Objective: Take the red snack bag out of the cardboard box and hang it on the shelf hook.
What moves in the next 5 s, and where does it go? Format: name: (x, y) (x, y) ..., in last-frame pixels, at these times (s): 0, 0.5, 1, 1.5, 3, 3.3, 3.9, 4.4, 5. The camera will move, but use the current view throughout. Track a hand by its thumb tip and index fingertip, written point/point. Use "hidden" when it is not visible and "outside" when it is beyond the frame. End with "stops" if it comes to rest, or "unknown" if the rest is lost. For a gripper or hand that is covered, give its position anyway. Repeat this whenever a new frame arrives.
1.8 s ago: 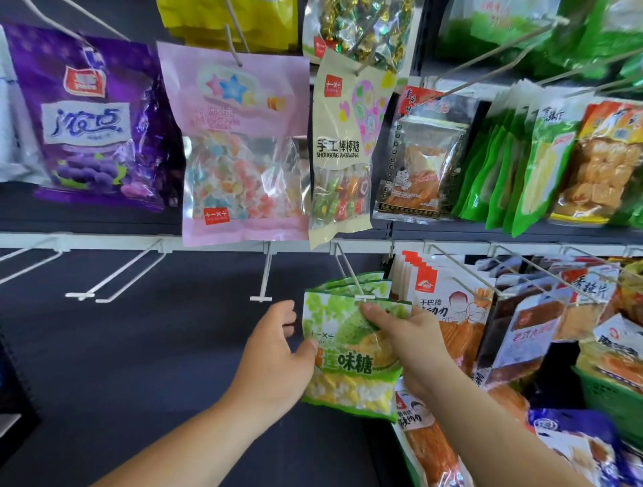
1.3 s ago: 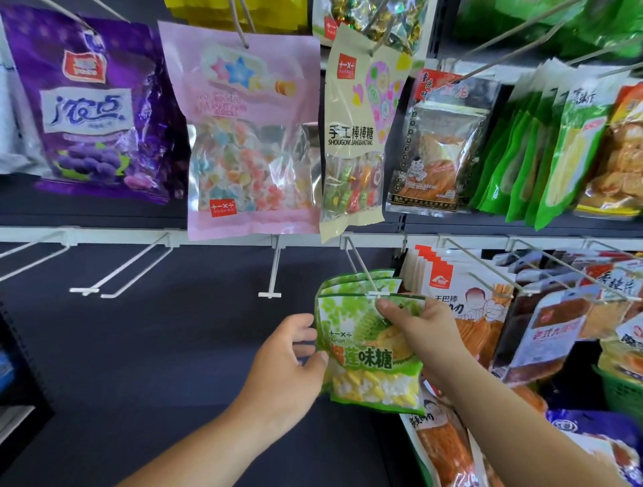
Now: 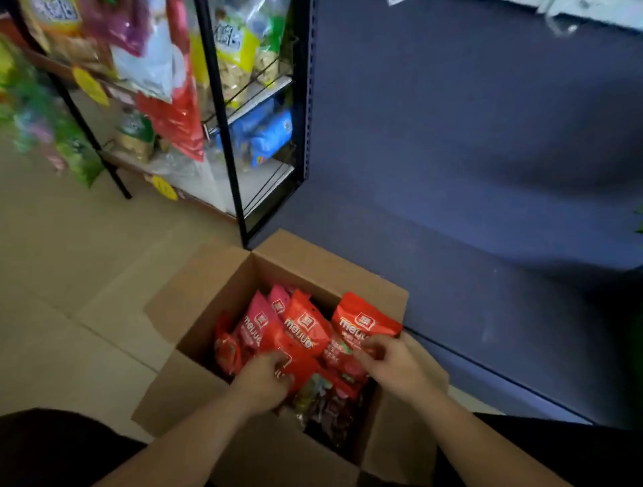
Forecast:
red Meijue gummy bag: (360, 336) (338, 351) (337, 347) (341, 343) outside outside outside stops
red Meijue gummy bag: (291, 367) (291, 367) hidden hidden hidden hidden outside outside outside
red Meijue gummy bag: (306, 329) (306, 329) (294, 346) (292, 350) outside outside outside outside outside
left hand: (292, 377)/(291, 362) (279, 354)/(271, 323) (300, 320)/(288, 307) (302, 322)/(295, 318) outside outside outside outside outside
right hand: (357, 351)/(362, 349) (354, 329)/(356, 330) (359, 333)/(350, 324) (361, 335)/(359, 330) outside outside outside outside outside

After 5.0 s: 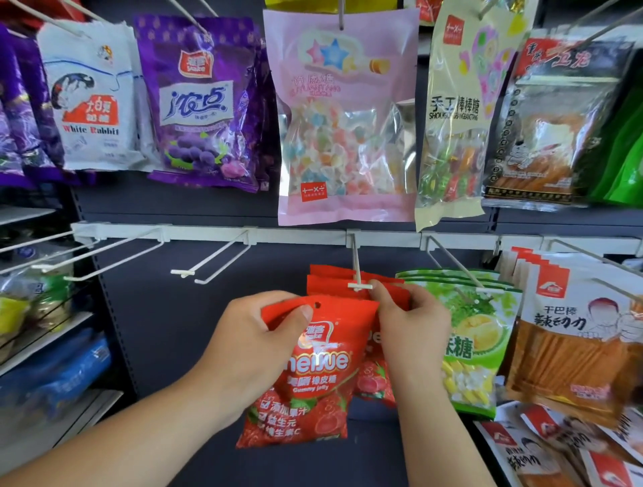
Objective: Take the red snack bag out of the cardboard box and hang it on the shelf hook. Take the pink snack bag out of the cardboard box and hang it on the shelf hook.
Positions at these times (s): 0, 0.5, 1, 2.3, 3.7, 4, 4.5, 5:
red Meijue gummy bag: (309, 374) (351, 354) (346, 343) hidden hidden hidden (383, 322) (383, 322)
cream lollipop bag: hidden hidden hidden outside outside outside outside (41, 383)
left hand: (310, 304)/(319, 307) (355, 285)/(360, 283) (346, 285)/(337, 288) outside outside outside outside outside
right hand: (375, 279)/(382, 292) (391, 291)/(391, 292) (370, 308)/(384, 304) outside outside outside outside outside

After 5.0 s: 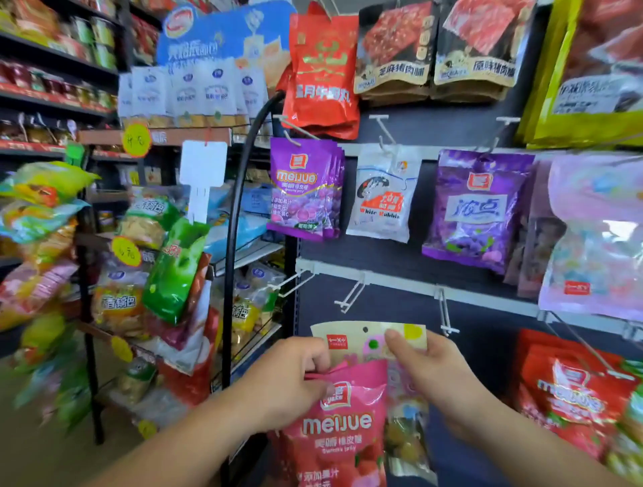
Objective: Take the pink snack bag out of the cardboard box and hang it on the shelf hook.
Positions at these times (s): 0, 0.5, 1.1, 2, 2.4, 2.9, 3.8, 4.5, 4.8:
cream lollipop bag: (397, 392) (442, 327) outside outside outside outside stops
pink Meijue gummy bag: hidden hidden hidden hidden outside outside (518, 287) (494, 357) (500, 406)
pink Meijue gummy bag: (337, 432) (369, 337) (589, 358) outside outside (597, 334) (395, 310) (393, 376) (397, 410)
left hand: (333, 387)/(317, 376) (380, 278)/(379, 272) (628, 288)/(637, 293) outside outside outside (419, 234)/(412, 247) (406, 303)/(407, 307) (414, 343)/(414, 350)
right hand: (388, 332)/(380, 346) (422, 242)/(413, 259) outside outside outside outside (516, 215)/(506, 221) (457, 292)/(455, 298) (465, 338)/(470, 346)

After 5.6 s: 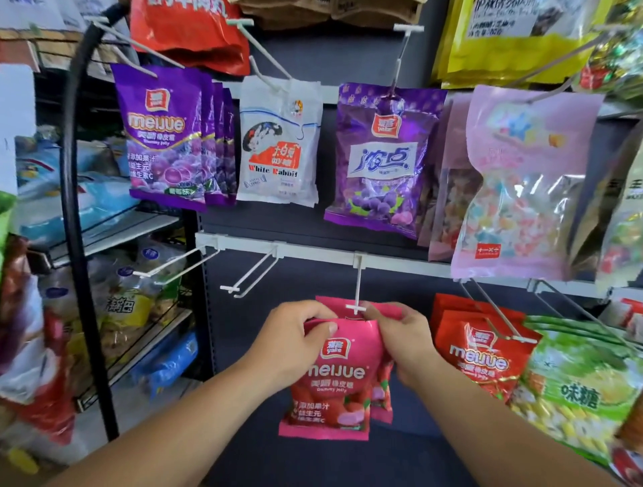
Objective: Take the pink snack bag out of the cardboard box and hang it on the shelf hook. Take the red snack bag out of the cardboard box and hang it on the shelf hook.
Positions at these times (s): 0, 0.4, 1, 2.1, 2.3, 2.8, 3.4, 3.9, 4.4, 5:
pink Meijue gummy bag: (380, 362) (381, 303) hidden hidden hidden hidden hidden hidden hidden hidden
pink Meijue gummy bag: (334, 380) (352, 362) (354, 355) (361, 334) stops
left hand: (335, 322)/(339, 325) (360, 309)/(360, 309) (355, 308)/(357, 307) outside outside outside outside outside outside outside
right hand: (363, 306)/(365, 311) (398, 326)/(390, 333) (385, 331)/(392, 329) outside outside outside outside outside outside outside

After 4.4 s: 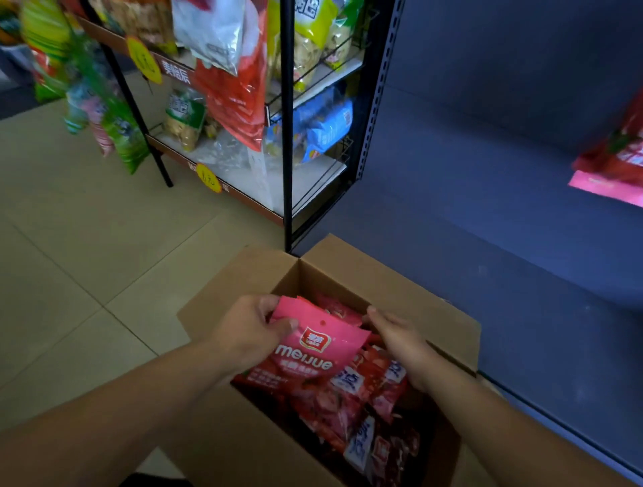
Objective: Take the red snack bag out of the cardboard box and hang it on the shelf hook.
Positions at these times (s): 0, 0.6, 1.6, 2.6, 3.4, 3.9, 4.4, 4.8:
pink Meijue gummy bag: (340, 311) (315, 328) hidden outside hidden hidden hidden hidden
pink Meijue gummy bag: (304, 353) (262, 319) hidden outside outside outside outside outside
left hand: (295, 322)/(303, 318) (263, 290)/(269, 286) outside outside outside outside outside outside
right hand: (368, 306)/(358, 319) (325, 332)/(342, 319) outside outside outside outside outside outside

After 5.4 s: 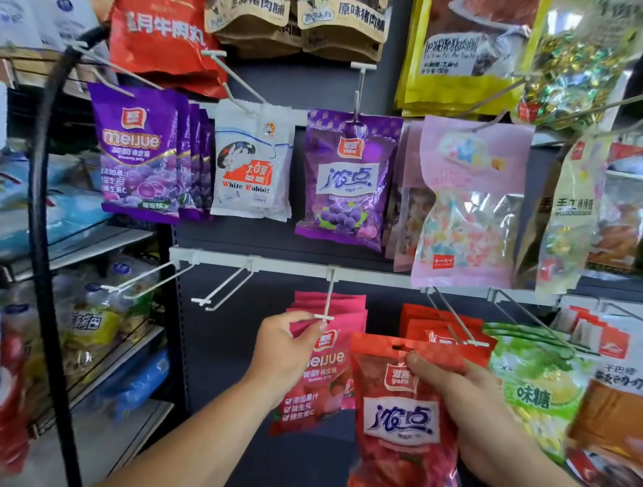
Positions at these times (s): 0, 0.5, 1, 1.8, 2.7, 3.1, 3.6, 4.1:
pink Meijue gummy bag: (320, 370) (319, 362) (312, 362) (307, 362) (345, 364) stops
red strawberry candy bag: (404, 427) (392, 418) (382, 420) (385, 387) (538, 337) (555, 412) (478, 486) (359, 463)
left hand: (325, 321)/(325, 318) (324, 316)/(328, 314) (319, 319)/(322, 315) (302, 309)/(296, 327) (481, 274)/(488, 291) (397, 382)/(407, 376) (440, 410)/(438, 420) (323, 362)/(340, 371)
right hand: (404, 363)/(404, 360) (394, 358)/(391, 357) (385, 361)/(382, 358) (389, 320)/(383, 315) (554, 243)/(531, 242) (545, 324)/(533, 330) (489, 387)/(473, 389) (378, 360)/(383, 371)

